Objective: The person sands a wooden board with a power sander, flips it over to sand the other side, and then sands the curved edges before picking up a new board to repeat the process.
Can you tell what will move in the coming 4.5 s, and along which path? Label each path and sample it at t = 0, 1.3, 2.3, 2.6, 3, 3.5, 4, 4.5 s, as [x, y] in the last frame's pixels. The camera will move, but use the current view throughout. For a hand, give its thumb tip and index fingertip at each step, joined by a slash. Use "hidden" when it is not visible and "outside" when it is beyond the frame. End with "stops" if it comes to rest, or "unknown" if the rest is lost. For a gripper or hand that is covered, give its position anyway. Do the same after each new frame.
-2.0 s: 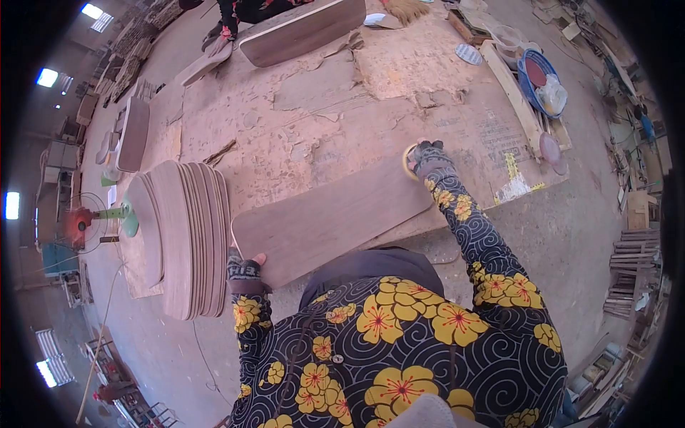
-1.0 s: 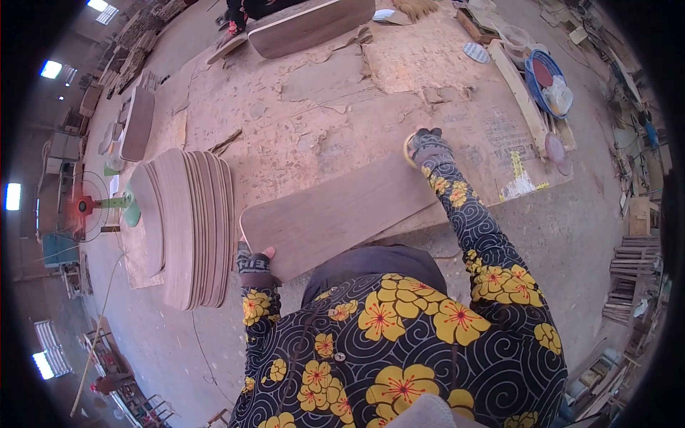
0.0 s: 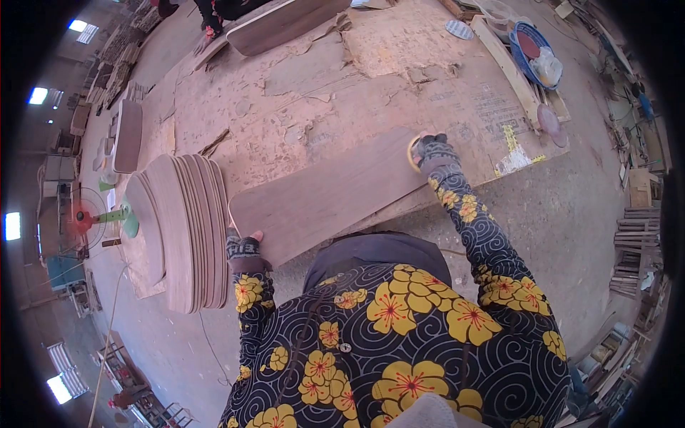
curved wooden board: [330, 194] [326, 194] [345, 187] [334, 195] [338, 192] [331, 194] [340, 187] [325, 204]
power sander with yellow pad: [423, 151] [402, 142] [295, 201] [356, 163] [338, 178] [395, 173] [266, 206] [358, 148]
left hand: [261, 234]/[244, 219] [257, 231]/[240, 219] [264, 225]/[257, 220] [267, 214]/[260, 208] [273, 202]/[272, 204] [275, 212]/[266, 205] [270, 211]/[267, 195] [268, 237]/[258, 223]
right hand: [418, 159]/[423, 139] [399, 142]/[400, 131] [300, 206]/[300, 195] [348, 168]/[349, 156] [335, 182]/[338, 176] [386, 173]/[392, 166] [266, 213]/[264, 190] [351, 149]/[361, 131]

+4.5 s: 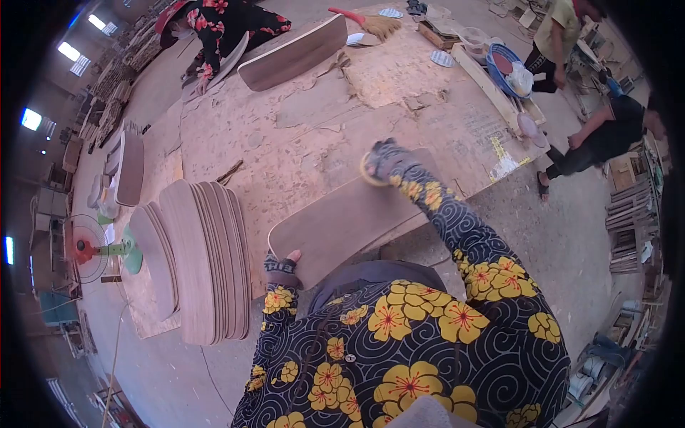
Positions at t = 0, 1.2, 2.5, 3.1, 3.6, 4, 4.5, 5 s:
curved wooden board: [351, 217] [374, 180] [367, 177] [352, 204] [334, 222] [353, 210] [336, 218] [329, 220]
power sander with yellow pad: [376, 166] [458, 209] [372, 203] [262, 225] [407, 152] [329, 217] [400, 166] [354, 200]
left hand: [299, 252]/[286, 241] [327, 248]/[318, 233] [316, 210]/[310, 200] [298, 248]/[286, 230] [294, 256]/[284, 247] [291, 245]/[282, 239] [291, 252]/[283, 239] [206, 258]/[194, 250]
right hand: [371, 166]/[376, 151] [454, 211]/[473, 198] [374, 211]/[380, 181] [265, 229]/[259, 198] [397, 151]/[405, 144] [331, 219]/[335, 210] [390, 170]/[394, 161] [351, 208]/[353, 189]

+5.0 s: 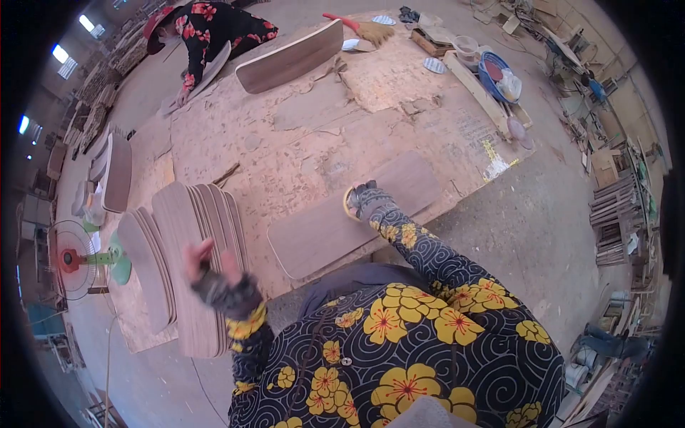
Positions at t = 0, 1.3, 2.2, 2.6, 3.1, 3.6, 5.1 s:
curved wooden board: [345, 219] [345, 219] [345, 219] [345, 219] [345, 219] [345, 219] [369, 207]
power sander with yellow pad: [358, 201] [352, 216] [371, 195] [369, 194] [379, 183] [393, 191] [411, 176]
left hand: [226, 259]/[210, 251] [242, 360]/[199, 346] [241, 375]/[192, 357] [242, 372]/[190, 349] [250, 368]/[194, 340] [224, 291]/[198, 275] [292, 245]/[278, 241]
right hand: [356, 210]/[356, 191] [349, 228]/[351, 202] [369, 200]/[369, 186] [367, 197]/[365, 184] [375, 188]/[376, 174] [388, 195]/[390, 180] [404, 179]/[405, 175]

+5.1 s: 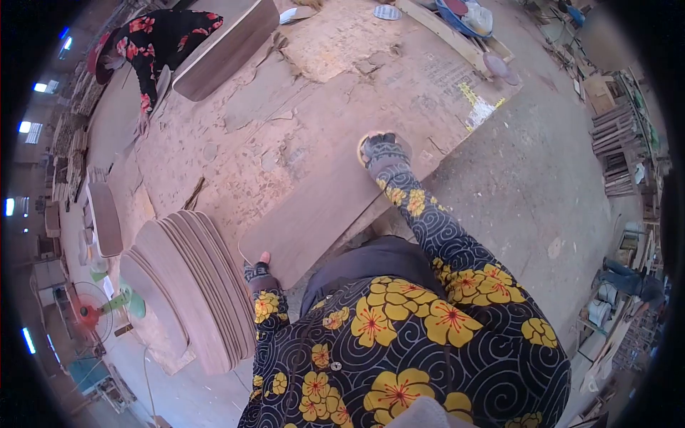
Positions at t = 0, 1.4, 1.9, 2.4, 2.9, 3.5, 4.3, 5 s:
curved wooden board: [326, 203] [321, 201] [318, 211] [311, 222] [311, 221] [309, 233] [302, 227] [305, 211]
power sander with yellow pad: [374, 150] [422, 113] [410, 110] stops
left hand: [267, 252]/[254, 250] [259, 252]/[250, 246] [277, 278]/[266, 272] [262, 256]/[249, 261] [283, 276]/[271, 275] [236, 266]/[235, 267] [328, 232]/[311, 214] [249, 245]/[230, 246]
right hand: [368, 153]/[369, 147] [416, 110]/[422, 97] [407, 109]/[411, 98] [376, 132]/[378, 115] [404, 159]/[403, 139] [378, 120]/[382, 113] [335, 217]/[312, 211] [365, 120]/[368, 118]

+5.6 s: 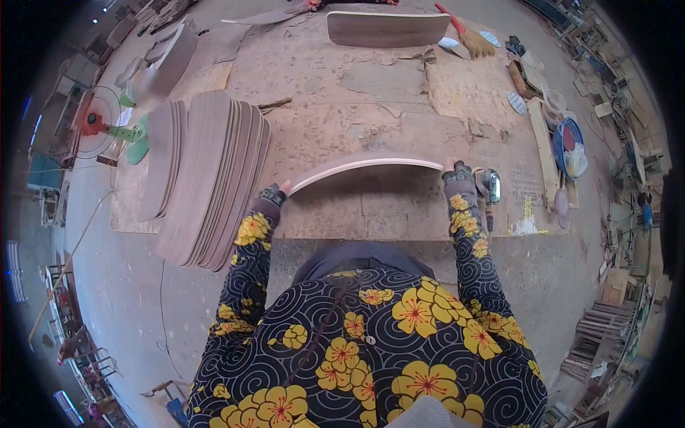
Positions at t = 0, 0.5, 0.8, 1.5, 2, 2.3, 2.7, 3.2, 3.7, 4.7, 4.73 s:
curved wooden board: [366, 168] [363, 150] [361, 144] [360, 149] [356, 144] [353, 148] [356, 155] [354, 155] [351, 150] [368, 149] [370, 149]
power sander with yellow pad: [488, 185] [488, 185] [488, 185] [481, 181] [481, 182] [481, 183] [477, 186] [365, 136] [365, 134] [458, 132] [459, 133]
left hand: [290, 186]/[283, 189] [301, 183]/[297, 153] [316, 175]/[313, 142] [361, 149]/[362, 131] [302, 164]/[304, 145] [278, 181]/[273, 175] [292, 191]/[286, 193] [299, 197]/[293, 197] [299, 199]/[294, 190] [300, 198]/[294, 196] [301, 198]/[294, 197]
right hand: [443, 163]/[449, 160] [347, 165]/[346, 138] [346, 161]/[340, 136] [477, 180]/[493, 172] [478, 167]/[497, 168] [477, 176]/[491, 174] [474, 178]/[492, 178] [360, 132]/[375, 115] [363, 133]/[373, 129] [451, 124]/[464, 119] [455, 127]/[468, 122]

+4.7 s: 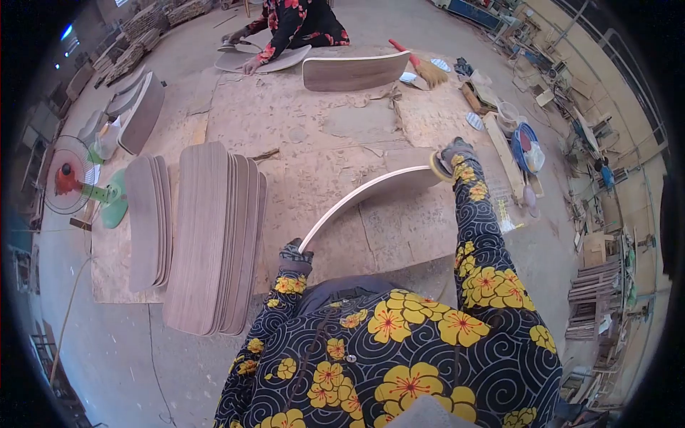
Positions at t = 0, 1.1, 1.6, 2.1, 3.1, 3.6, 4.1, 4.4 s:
curved wooden board: [369, 189] [207, 206] [199, 222] [319, 194] [309, 211] [210, 241] [138, 231] [135, 229]
power sander with yellow pad: [445, 163] [292, 244] [325, 169] [395, 133] [429, 180] [443, 178] stops
left hand: [312, 245]/[304, 245] [150, 329]/[160, 318] [163, 355]/[172, 349] [242, 307]/[238, 306] [278, 314]/[275, 306] [206, 335]/[208, 325] [138, 283]/[136, 288] [130, 271]/[136, 274]
right hand: [442, 158]/[450, 152] [287, 254]/[284, 245] [313, 172]/[309, 165] [385, 136]/[380, 127] [431, 181]/[429, 174] [410, 185]/[408, 175] [373, 231]/[375, 218] [365, 256]/[368, 243]

